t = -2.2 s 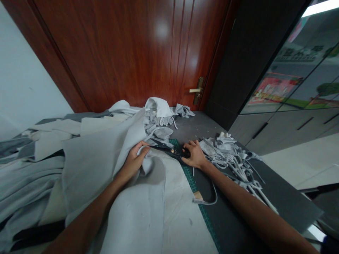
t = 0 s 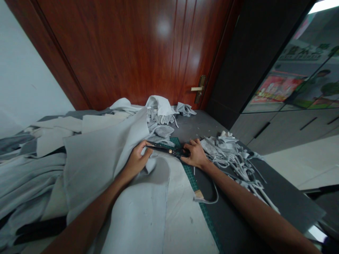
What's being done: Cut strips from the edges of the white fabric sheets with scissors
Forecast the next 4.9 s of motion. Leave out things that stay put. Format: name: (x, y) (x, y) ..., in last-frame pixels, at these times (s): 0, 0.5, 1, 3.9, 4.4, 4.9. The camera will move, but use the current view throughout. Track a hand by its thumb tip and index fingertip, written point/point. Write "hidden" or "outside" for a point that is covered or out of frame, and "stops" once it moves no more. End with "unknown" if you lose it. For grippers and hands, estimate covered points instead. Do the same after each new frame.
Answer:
black tailor scissors: (171, 151) (171, 151) (171, 151) (203, 158) stops
large white fabric sheet: (122, 175) (122, 176) (123, 176) outside (52, 101) (117, 159)

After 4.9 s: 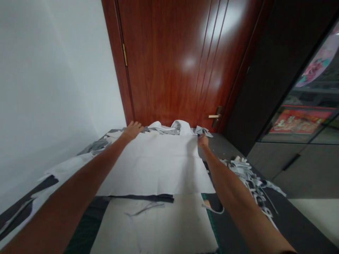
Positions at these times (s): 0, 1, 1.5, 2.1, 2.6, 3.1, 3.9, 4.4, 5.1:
large white fabric sheet: (153, 162) (153, 165) (153, 164) (148, 161) (143, 158) (146, 158) (147, 160) (143, 161) (147, 162)
long black fabric strip: (146, 198) (146, 198) (136, 198) (102, 232) (104, 204) stops
beige canvas cloth: (155, 219) (155, 219) (155, 219) (155, 219) (155, 219) (155, 219) (161, 212) (157, 211) (162, 211)
left hand: (142, 132)/(142, 130) (142, 208)/(146, 194) (136, 202)/(141, 192) (114, 199)/(116, 204) (166, 183)/(169, 166) (170, 162)/(174, 161) (185, 170)/(178, 165) (179, 169)/(177, 165) (186, 176)/(190, 170)
right hand: (194, 134)/(197, 132) (204, 199)/(199, 200) (199, 188)/(190, 184) (195, 182)/(185, 168) (189, 172)/(183, 159) (192, 174)/(192, 176) (187, 185)/(178, 176) (206, 164)/(200, 161) (201, 175)/(201, 170)

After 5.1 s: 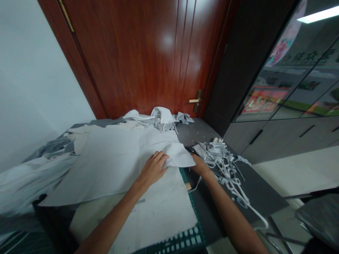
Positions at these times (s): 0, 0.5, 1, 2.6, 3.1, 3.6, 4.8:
large white fabric sheet: (121, 159) (122, 159) (121, 159) (121, 159) (119, 160) (112, 162) (121, 163)
small pink tailor's chalk: hidden hidden (198, 152) hidden (198, 160) (178, 161) (174, 176)
left hand: (166, 166)/(170, 159) (172, 173)/(177, 166) (168, 177)/(176, 166) (95, 193)/(105, 179) (80, 196)/(95, 180) (88, 201)/(109, 185) (164, 184)/(173, 173)
right hand: (182, 162)/(182, 157) (183, 165)/(183, 162) (193, 149)/(192, 149) unknown

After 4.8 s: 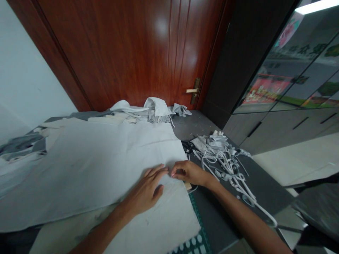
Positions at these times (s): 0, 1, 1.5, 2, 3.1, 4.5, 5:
small pink tailor's chalk: (171, 176) (174, 176) (177, 176) (181, 175) (189, 173) (187, 160) (177, 164)
left hand: (159, 185)/(169, 172) (161, 187)/(173, 183) stops
right hand: (172, 177)/(171, 177) (175, 179)/(174, 179) (178, 178)/(177, 178) (181, 177)/(180, 177) (189, 175)/(190, 176) (185, 161)/(185, 163) (174, 167)/(174, 170)

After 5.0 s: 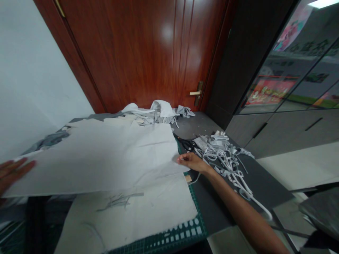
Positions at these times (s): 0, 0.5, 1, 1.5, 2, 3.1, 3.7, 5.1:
small pink tailor's chalk: (179, 159) (174, 166) (166, 190) (166, 194) (167, 193) (179, 189) (170, 184) (149, 198)
right hand: (176, 162)/(176, 164) (172, 170)/(171, 171) (165, 191)/(165, 192) (167, 194)/(165, 194) (170, 194)/(167, 195) (182, 189)/(179, 191) (172, 186)/(170, 187) (153, 201)/(150, 202)

